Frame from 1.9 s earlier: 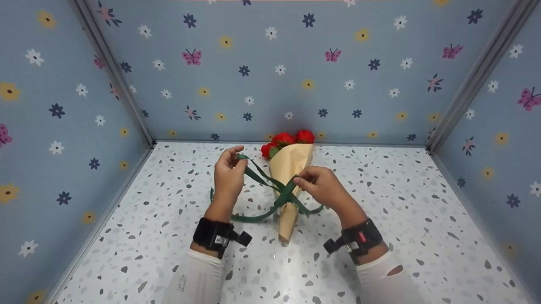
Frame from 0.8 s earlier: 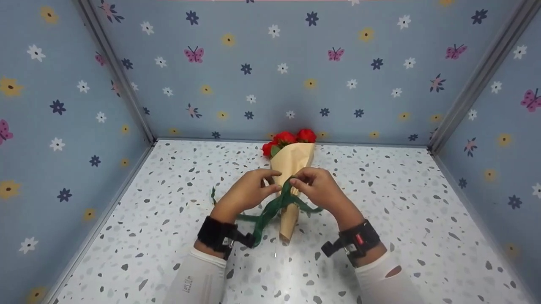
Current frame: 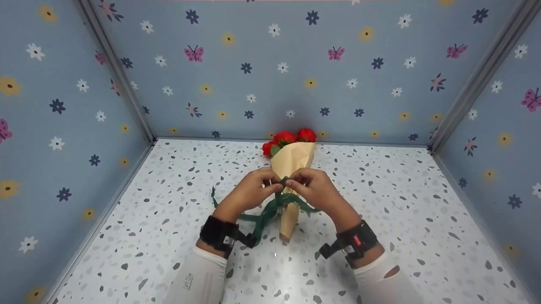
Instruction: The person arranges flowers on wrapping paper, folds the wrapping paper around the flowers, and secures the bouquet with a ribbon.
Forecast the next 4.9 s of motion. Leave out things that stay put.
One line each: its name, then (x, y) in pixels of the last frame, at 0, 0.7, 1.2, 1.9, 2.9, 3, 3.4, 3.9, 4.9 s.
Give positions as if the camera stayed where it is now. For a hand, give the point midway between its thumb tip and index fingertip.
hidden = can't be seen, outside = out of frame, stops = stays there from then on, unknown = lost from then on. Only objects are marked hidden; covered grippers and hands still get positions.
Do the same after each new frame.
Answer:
green ribbon: (284, 198) (280, 201) (280, 201) (272, 203) (277, 201) (277, 201) (280, 201) (283, 200) (284, 197)
left hand: (276, 184) (263, 182) (262, 182) (261, 181) (268, 185) stops
right hand: (282, 179) (260, 232) (248, 247) (270, 215) (281, 196) (281, 195) (286, 195) (289, 193) (287, 186)

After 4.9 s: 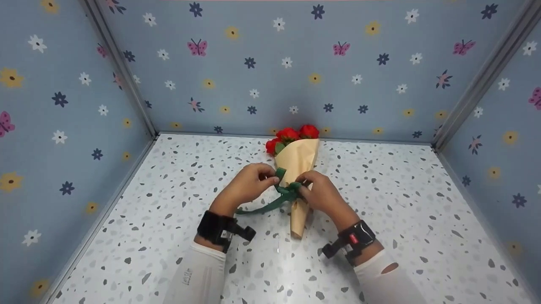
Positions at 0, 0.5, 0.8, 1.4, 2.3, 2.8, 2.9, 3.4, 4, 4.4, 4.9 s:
right hand: (290, 182) (291, 190) (292, 192) (287, 189) (280, 210) (273, 218) (271, 214) (286, 198) (291, 195) (292, 192) (291, 190)

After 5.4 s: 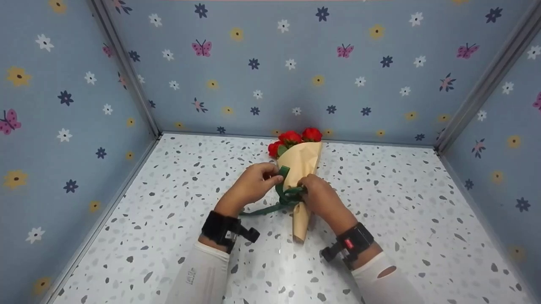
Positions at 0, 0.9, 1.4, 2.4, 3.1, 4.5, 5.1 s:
green ribbon: (289, 195) (290, 195) (293, 193) (299, 190) (298, 199) stops
left hand: (275, 176) (275, 176) (275, 175) (264, 179) (255, 190) (252, 192) (254, 183)
right hand: (294, 189) (294, 188) (293, 176) (322, 172) (342, 188) (356, 195) (355, 194)

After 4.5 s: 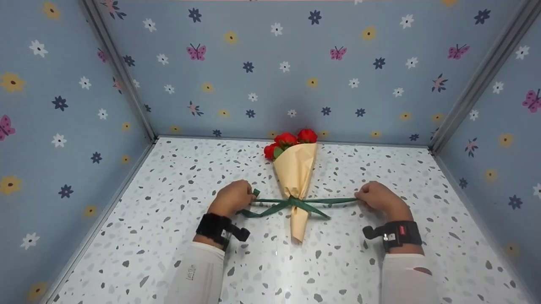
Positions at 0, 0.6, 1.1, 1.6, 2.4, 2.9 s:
left hand: (248, 195) (250, 186) (284, 201) (274, 197) (250, 192) (258, 187)
right hand: (352, 195) (350, 194) (346, 183) (344, 188) (346, 189) (351, 181)

